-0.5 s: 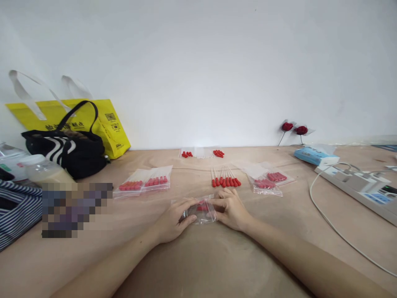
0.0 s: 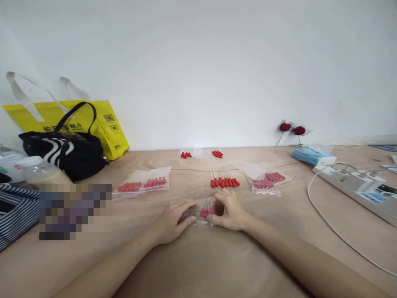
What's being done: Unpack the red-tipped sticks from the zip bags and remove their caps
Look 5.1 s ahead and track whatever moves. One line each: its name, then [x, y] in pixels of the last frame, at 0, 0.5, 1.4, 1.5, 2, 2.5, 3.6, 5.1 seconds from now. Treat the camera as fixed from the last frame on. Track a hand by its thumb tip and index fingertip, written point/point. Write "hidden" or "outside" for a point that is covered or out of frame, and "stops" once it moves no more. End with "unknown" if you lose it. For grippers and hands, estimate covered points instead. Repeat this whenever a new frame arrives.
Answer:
clear zip bag: [197, 212] [197, 212] [194, 208] [194, 208] [194, 208] [195, 208] [252, 166] [257, 171]
clear zip bag: [262, 184] [262, 184] [262, 184] [262, 184] [262, 184] [262, 184] [262, 184] [260, 194]
bunch of red-tipped sticks: [202, 213] [212, 209] [207, 176] [207, 178] stops
left hand: [194, 218]/[200, 205] [193, 217]/[199, 205] [187, 215]/[193, 205] [187, 214]/[193, 205] [187, 214]/[193, 205] [188, 216]/[194, 204] [186, 210]/[191, 197] [188, 212]/[192, 205]
right hand: [208, 218]/[214, 211] [215, 214]/[215, 211] [207, 179]/[205, 181] [205, 180]/[204, 182] [202, 183]/[206, 183] [206, 184]/[209, 190] [260, 167]/[270, 161] [277, 203]/[271, 204]

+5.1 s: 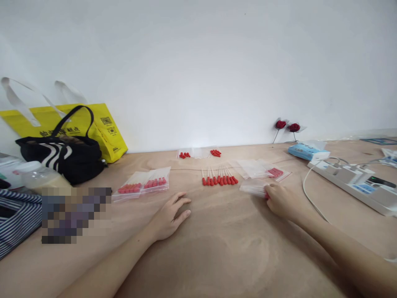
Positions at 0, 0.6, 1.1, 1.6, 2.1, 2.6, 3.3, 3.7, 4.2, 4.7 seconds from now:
clear zip bag: [257, 190] [197, 222] stops
left hand: [188, 211]/[192, 203] [197, 222]/[202, 207] [203, 231]/[206, 206] [205, 207]/[204, 199] [214, 196]/[210, 200] [213, 203]/[220, 205] [214, 205]/[214, 211] [212, 203]/[213, 211] [215, 205]/[215, 211] [214, 203]/[217, 209]
right hand: [274, 199]/[269, 200] [217, 228]/[209, 230] [212, 206]/[212, 202] [222, 204]/[219, 206] [214, 208]/[214, 210] [213, 211]/[217, 215] [215, 209]/[218, 217] [218, 209]/[220, 216] [218, 208]/[220, 214] [214, 211]/[217, 215]

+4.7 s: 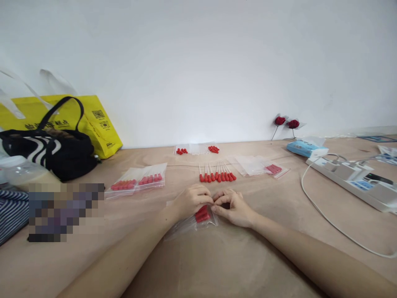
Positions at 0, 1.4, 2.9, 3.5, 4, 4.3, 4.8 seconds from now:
clear zip bag: [194, 219] [199, 215] [198, 212] [198, 212] [198, 211] [198, 213] [201, 210]
bunch of red-tipped sticks: [198, 218] [205, 214] [203, 214] [206, 214] [208, 211] [213, 213] [219, 207]
left hand: [211, 201]/[213, 207] [209, 197]/[213, 202] [196, 221]/[205, 201] unknown
right hand: [211, 209]/[213, 213] [218, 198]/[217, 204] [211, 225]/[214, 213] [213, 223]/[213, 211] [213, 223]/[215, 213] [216, 223]/[215, 213] [226, 218]/[221, 208]

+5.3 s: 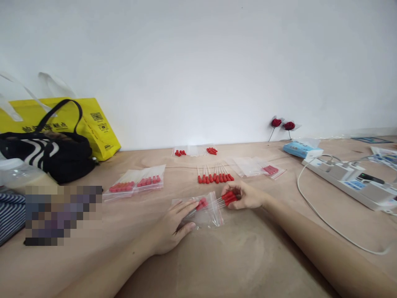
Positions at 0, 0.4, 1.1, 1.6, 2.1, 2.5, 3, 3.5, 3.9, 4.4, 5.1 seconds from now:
bunch of red-tipped sticks: [225, 200] [231, 183] [216, 171] [216, 173] [222, 172] stops
bunch of red-tipped sticks: [198, 207] [198, 206] [198, 206] [198, 206] [198, 206] [198, 206] [198, 206] [198, 206] [200, 207] [204, 215] [226, 211]
right hand: [229, 210]/[225, 199] [235, 183]/[235, 180] [215, 172]/[213, 171] [213, 173]/[214, 175] [222, 167]/[222, 170] [222, 170]/[222, 175] [224, 171]/[225, 177] [215, 210]/[216, 209] [208, 216]/[206, 202] [210, 224]/[212, 213] [231, 218]/[226, 211]

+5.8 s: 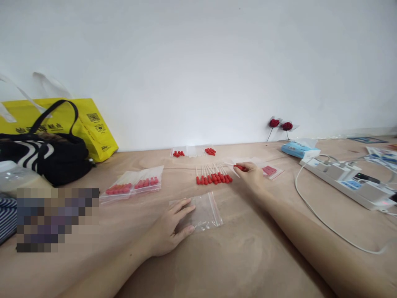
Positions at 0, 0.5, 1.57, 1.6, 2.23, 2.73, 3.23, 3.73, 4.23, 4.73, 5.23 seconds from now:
clear zip bag: [200, 212] [200, 213] [202, 213] [206, 208] [242, 167] [242, 167] [242, 167] [242, 167] [239, 166] [245, 168] [246, 168]
clear zip bag of red-tipped sticks: [268, 171] [268, 171] [268, 171] [268, 171] [267, 171] [266, 171] [249, 152] [200, 223] [200, 219] [199, 220] [195, 219]
bunch of red-tipped sticks: [238, 167] [227, 172] [227, 175] stops
left hand: [190, 228]/[196, 208] [191, 228]/[195, 208] [190, 225]/[195, 202] [189, 223]/[194, 201] [188, 222]/[192, 202] [189, 222]/[192, 206] [184, 211]/[185, 191] [191, 225]/[196, 203] [191, 225]/[195, 203] [191, 226]/[195, 207] [199, 215]/[207, 207]
right hand: [236, 167]/[235, 165] [223, 172]/[223, 173] [208, 195]/[213, 193] [211, 190]/[215, 188] [257, 164]/[266, 163] [270, 169]/[277, 173] [259, 146]/[263, 149] [198, 209]/[204, 202] [242, 168]/[250, 175] [253, 161]/[256, 162] [219, 213]/[217, 219]

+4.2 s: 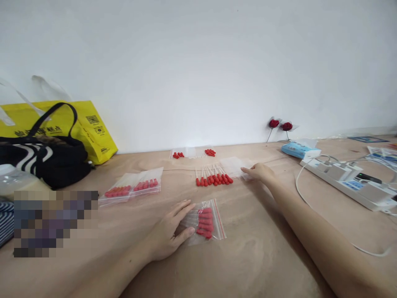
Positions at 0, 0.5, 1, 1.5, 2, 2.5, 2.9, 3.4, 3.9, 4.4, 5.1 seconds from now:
clear zip bag of red-tipped sticks: [200, 222] [199, 223] [195, 222] [195, 223] [194, 229] [194, 232] [194, 234] [194, 235] [194, 240] [201, 228] [203, 224]
left hand: [191, 228]/[195, 205] [191, 229]/[195, 209] [199, 217]/[207, 209] [209, 212]/[215, 215] [207, 210]/[211, 216] [209, 210]/[212, 216] [209, 213]/[210, 218] [211, 214]/[209, 221] [211, 222]/[207, 229] [206, 215]/[213, 204] [190, 234]/[203, 242]
right hand: [242, 169]/[250, 176] [253, 162]/[256, 163] [219, 215]/[217, 221] [219, 220]/[214, 224] [219, 216]/[216, 221] [218, 216]/[220, 222] [217, 212]/[219, 218] [219, 218]/[222, 226] [210, 227]/[204, 218] [222, 214]/[226, 218] [214, 223]/[216, 219]

